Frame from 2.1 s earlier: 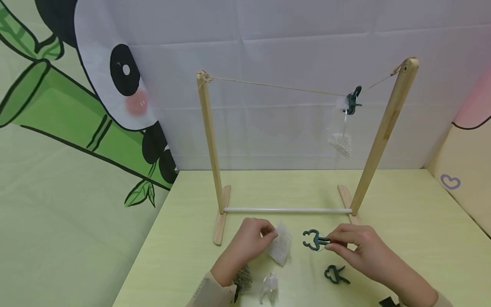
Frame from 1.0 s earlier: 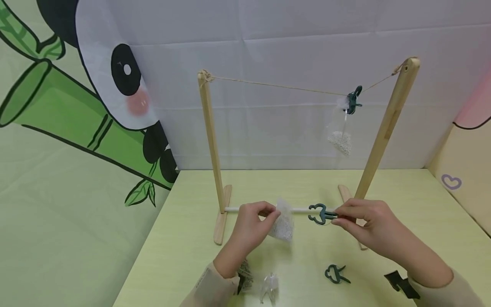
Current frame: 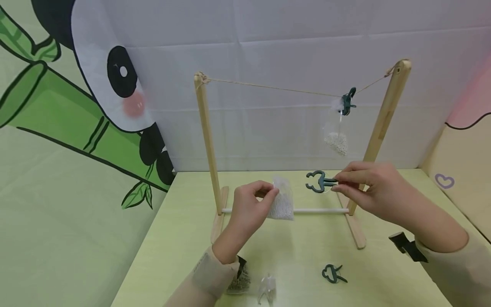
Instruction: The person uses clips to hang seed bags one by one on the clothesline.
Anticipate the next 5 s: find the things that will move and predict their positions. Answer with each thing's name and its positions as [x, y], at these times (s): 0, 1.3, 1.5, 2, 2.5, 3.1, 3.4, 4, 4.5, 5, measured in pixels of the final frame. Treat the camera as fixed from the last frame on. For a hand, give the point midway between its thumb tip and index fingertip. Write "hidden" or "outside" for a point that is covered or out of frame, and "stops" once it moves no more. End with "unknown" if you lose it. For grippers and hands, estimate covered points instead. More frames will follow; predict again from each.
dark green plastic clip: [320, 182] [325, 135] [325, 127] [326, 114] [325, 92] [316, 93] [312, 96] [306, 103] [304, 105] [304, 107]
mesh bag of white seeds: [282, 200] [282, 168] [282, 162] [285, 154] [287, 145] [289, 135] [289, 132] [290, 128] [294, 129] [295, 133]
left hand: [271, 191] [271, 158] [270, 152] [273, 143] [275, 133] [276, 123] [276, 119] [278, 115] [282, 114] [283, 117]
right hand: [326, 188] [333, 139] [332, 131] [335, 118] [333, 96] [322, 93] [317, 95] [311, 102] [308, 104] [309, 113]

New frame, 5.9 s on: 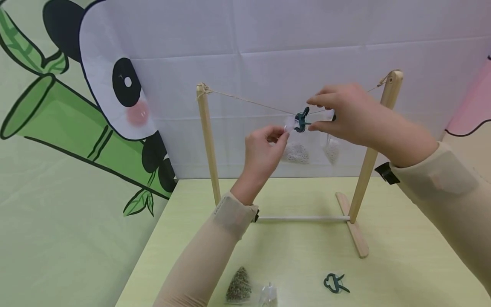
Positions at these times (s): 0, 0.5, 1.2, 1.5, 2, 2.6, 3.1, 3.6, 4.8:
left hand: [282, 134] [278, 134] [269, 143] [267, 148] [264, 163] [264, 183] [266, 196] [267, 206] [274, 227]
right hand: [300, 119] [304, 118] [325, 118] [333, 125] [336, 148] [328, 174] [326, 190] [322, 205] [317, 231]

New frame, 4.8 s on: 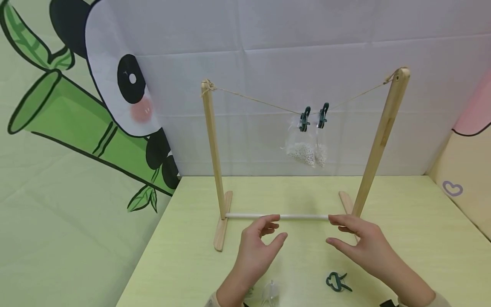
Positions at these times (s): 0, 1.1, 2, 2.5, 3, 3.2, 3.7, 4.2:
dark green plastic clip: [338, 282] [338, 282] [337, 282] [337, 282] [333, 274] [330, 271] [314, 264] [305, 260]
left hand: [277, 225] [297, 244] [311, 254] [313, 257] [310, 254] [308, 253] [306, 254] [305, 255]
right hand: [321, 230] [327, 269] [334, 279] [334, 281] [330, 276] [327, 273] [315, 267] [307, 265]

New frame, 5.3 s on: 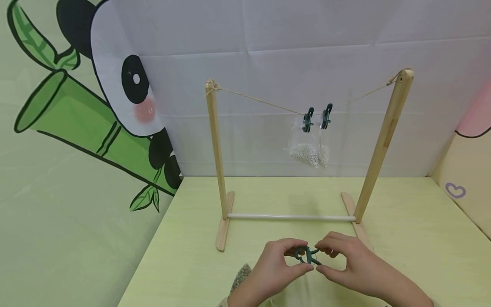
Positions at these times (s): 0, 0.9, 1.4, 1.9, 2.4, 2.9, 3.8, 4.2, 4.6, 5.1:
dark green plastic clip: [307, 255] [307, 254] [309, 255] [308, 255] [311, 254] [311, 255] [313, 257] [312, 252] [311, 242] [307, 226]
mesh bag of dark greenish seeds: [241, 277] [241, 277] [241, 277] [241, 277] [241, 277] [241, 277] [256, 299] [257, 291] [260, 280] [255, 258]
left hand: [305, 253] [301, 252] [297, 254] [294, 254] [284, 253] [275, 272] [259, 291] [264, 276] [265, 258] [261, 235]
right hand: [308, 260] [309, 258] [309, 257] [311, 260] [312, 259] [314, 260] [316, 261] [315, 257] [314, 248] [311, 232]

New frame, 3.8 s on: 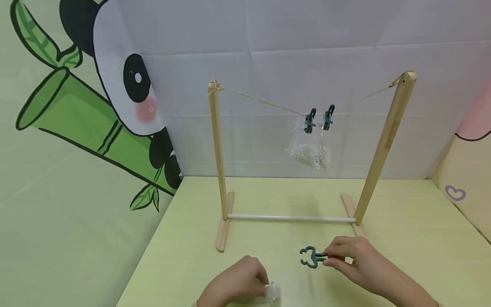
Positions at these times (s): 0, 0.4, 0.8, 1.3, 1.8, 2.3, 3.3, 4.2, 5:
dark green plastic clip: [313, 258] [312, 253] [312, 243] [308, 226] [307, 202] [304, 180] [300, 135] [293, 104] [287, 109]
mesh bag of dark greenish seeds: [259, 298] [261, 289] [266, 277] [263, 253] [264, 234] [266, 205] [264, 170] [265, 151] [270, 141]
left hand: [258, 291] [264, 277] [265, 258] [262, 235] [261, 214] [260, 188] [260, 153] [260, 134] [265, 124]
right hand: [316, 262] [315, 258] [315, 249] [312, 233] [314, 209] [310, 185] [307, 141] [298, 109] [289, 110]

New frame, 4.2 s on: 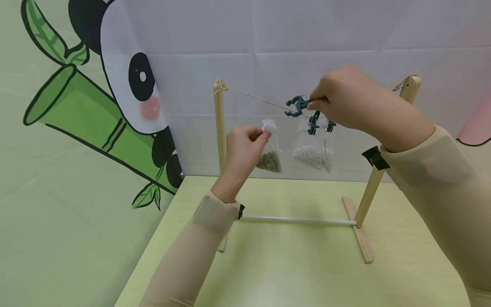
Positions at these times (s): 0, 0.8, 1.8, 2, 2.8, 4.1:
dark green plastic clip: [298, 106] [291, 111] [285, 116] [284, 117] [296, 119] [297, 121]
mesh bag of dark greenish seeds: [269, 152] [275, 142] [277, 147] [279, 148] [290, 153] [290, 153]
left hand: [264, 135] [269, 125] [271, 128] [271, 131] [269, 136] [261, 155]
right hand: [302, 110] [293, 112] [286, 124] [285, 123] [289, 119] [335, 151]

